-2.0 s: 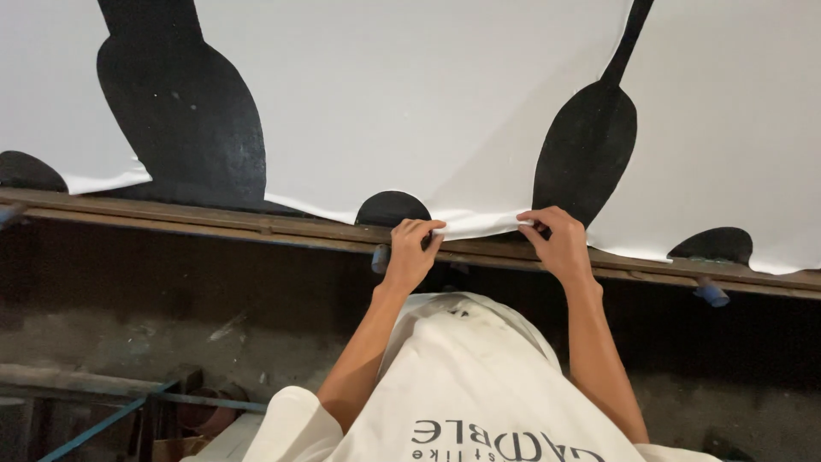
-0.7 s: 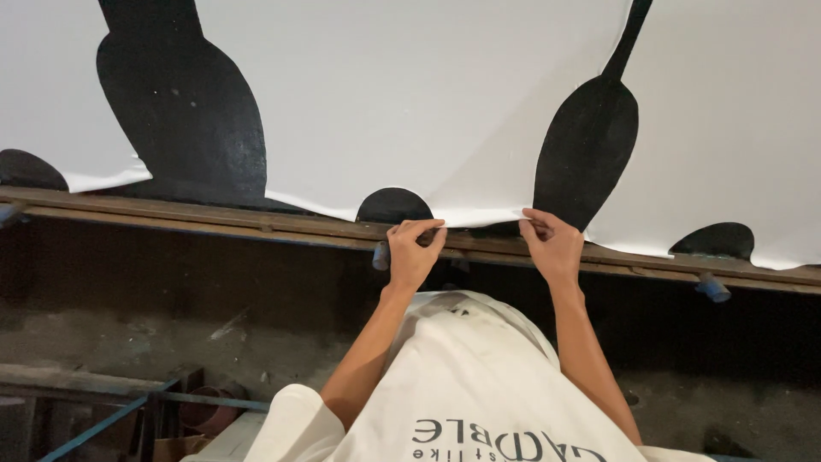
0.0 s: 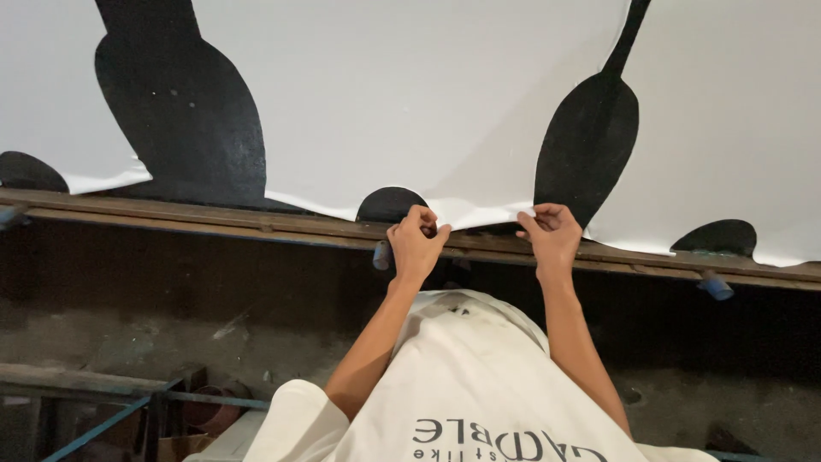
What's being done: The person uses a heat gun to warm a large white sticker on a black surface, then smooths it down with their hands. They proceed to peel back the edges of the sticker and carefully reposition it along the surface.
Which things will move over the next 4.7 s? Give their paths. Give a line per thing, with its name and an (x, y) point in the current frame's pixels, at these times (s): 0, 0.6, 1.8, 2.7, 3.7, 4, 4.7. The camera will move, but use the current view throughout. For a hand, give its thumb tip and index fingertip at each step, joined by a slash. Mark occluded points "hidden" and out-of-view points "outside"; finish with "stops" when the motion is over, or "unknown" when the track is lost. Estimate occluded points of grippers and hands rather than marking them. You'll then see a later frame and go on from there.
white sticker sheet: (404, 103) (402, 100) (403, 100) (401, 100) (403, 101) (405, 99) (390, 90)
left hand: (447, 231)/(433, 224) (444, 230)/(435, 221) (434, 228)/(433, 228) (441, 225)/(433, 223) (439, 226)/(436, 226) (439, 225)/(435, 225) (488, 213)/(489, 209)
right hand: (520, 214)/(534, 212) (528, 219)/(536, 213) (531, 218)/(525, 217) (461, 215)/(455, 209) (530, 195)/(512, 210) (529, 193)/(511, 211) (661, 229)/(662, 233)

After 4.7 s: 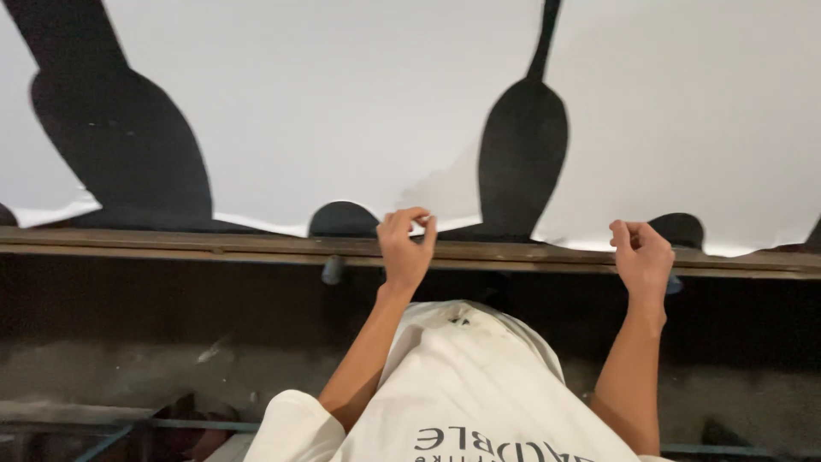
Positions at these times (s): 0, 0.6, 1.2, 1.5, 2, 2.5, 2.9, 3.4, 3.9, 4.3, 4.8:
left hand: (433, 222)/(431, 218) (539, 227)/(535, 222) (551, 226)/(540, 233) (549, 227)/(540, 234) (550, 230)/(539, 236) (551, 227)/(556, 223) (546, 233)/(551, 224) (548, 231)/(550, 229) (552, 233)/(556, 229) (558, 235)/(562, 228) (562, 227)/(555, 229)
right hand: (612, 226)/(614, 231) (616, 252)/(623, 251) (621, 252)/(626, 253) (621, 252)/(626, 254) (625, 252)/(622, 241) (636, 242)/(630, 235) (629, 252)/(624, 240) (633, 253)/(631, 246) (632, 250)/(633, 244) (638, 249)/(633, 243) (632, 240)/(632, 242)

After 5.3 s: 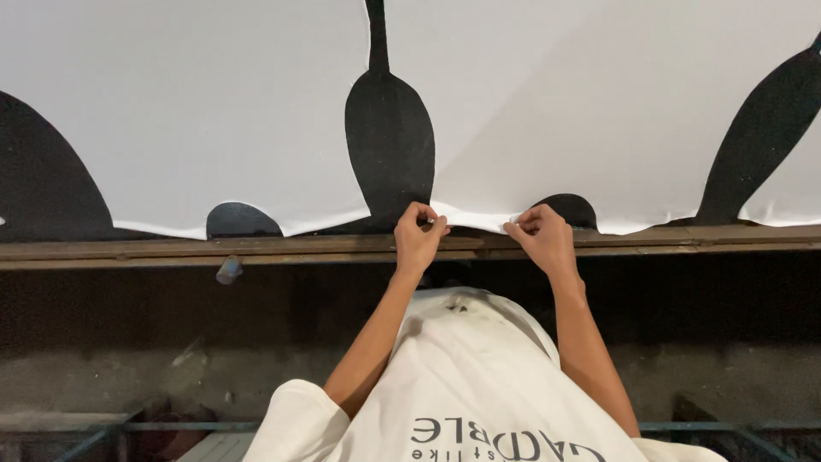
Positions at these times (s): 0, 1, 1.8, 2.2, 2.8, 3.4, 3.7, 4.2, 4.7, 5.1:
white sticker sheet: (580, 105) (580, 104) (579, 103) (577, 100) (570, 95) (572, 90) (575, 92) (583, 89) (583, 89) (581, 96)
left hand: (443, 220)/(438, 219) (426, 222)/(423, 219) (424, 221)/(423, 218) (428, 223)/(439, 224) (428, 224)/(430, 222) (436, 209)/(422, 224) (431, 211)/(421, 228) (449, 209)/(442, 220) (591, 222)/(579, 225) (604, 226)/(587, 231)
right hand: (506, 227)/(521, 224) (511, 232)/(511, 229) (514, 234)/(517, 229) (517, 235)/(515, 230) (451, 196)/(445, 216) (504, 196)/(496, 220) (507, 197)/(503, 214) (579, 199)/(571, 209) (712, 203)/(714, 202) (689, 213)/(700, 212)

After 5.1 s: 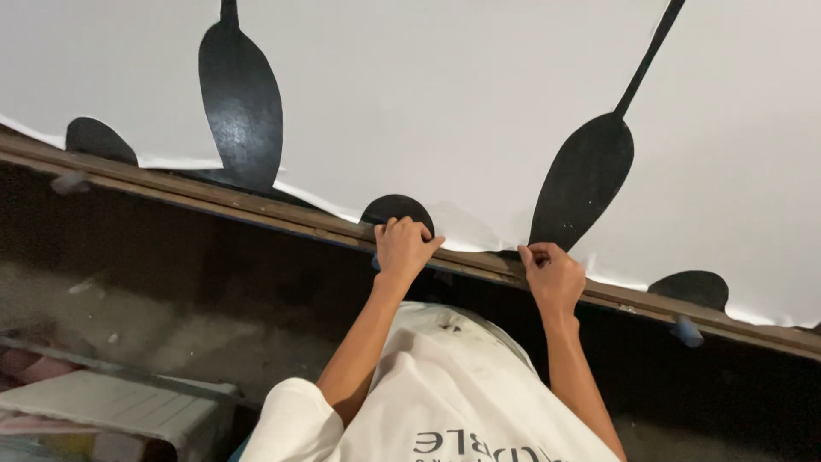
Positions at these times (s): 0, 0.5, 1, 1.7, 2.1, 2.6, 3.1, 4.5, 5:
right hand: (523, 249)/(534, 251) (523, 245)/(529, 250) (519, 242)/(527, 232) (522, 244)/(520, 237) (523, 244)/(521, 240) stops

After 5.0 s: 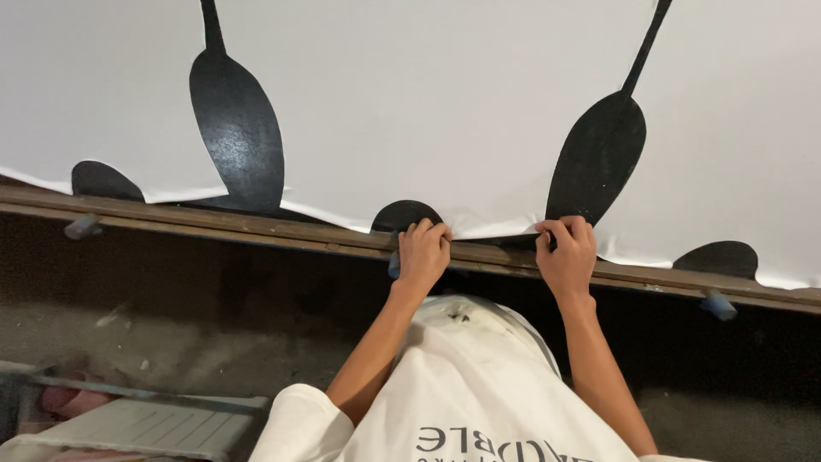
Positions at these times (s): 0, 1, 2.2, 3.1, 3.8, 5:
white sticker sheet: (732, 141) (732, 141) (732, 141) (732, 141) (720, 142) (721, 153)
left hand: (441, 238)/(442, 246) (456, 241)/(441, 238) (444, 241)/(440, 242) (584, 243)/(581, 232) (595, 246)/(584, 249) (597, 250)/(592, 237)
right hand: (551, 234)/(541, 233) (493, 227)/(494, 230) (543, 205)/(524, 224) (681, 272)/(678, 262) (675, 274)/(674, 269) (677, 267)/(674, 276)

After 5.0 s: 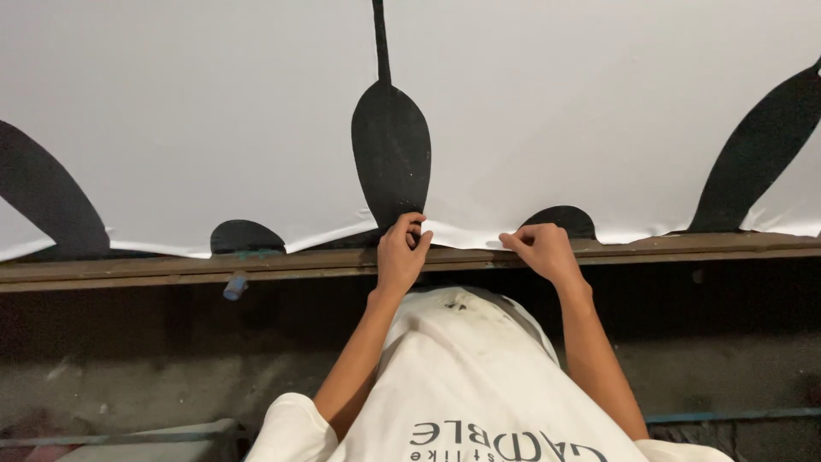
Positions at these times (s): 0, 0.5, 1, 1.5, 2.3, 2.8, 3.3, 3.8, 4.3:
left hand: (430, 235)/(424, 222) (428, 239)/(432, 227) (428, 230)/(432, 227) (426, 232)/(431, 224) (434, 231)/(425, 225) (426, 234)/(421, 230) (427, 236)/(420, 233) (424, 232)/(415, 234) (421, 232)/(412, 236)
right hand: (505, 239)/(508, 248) (510, 253)/(508, 241) (515, 241)/(515, 236) (515, 240)/(514, 231) (512, 237)/(523, 233) (511, 247)/(514, 240) (512, 241)/(517, 241) (515, 240)/(525, 238) (525, 239)/(527, 238)

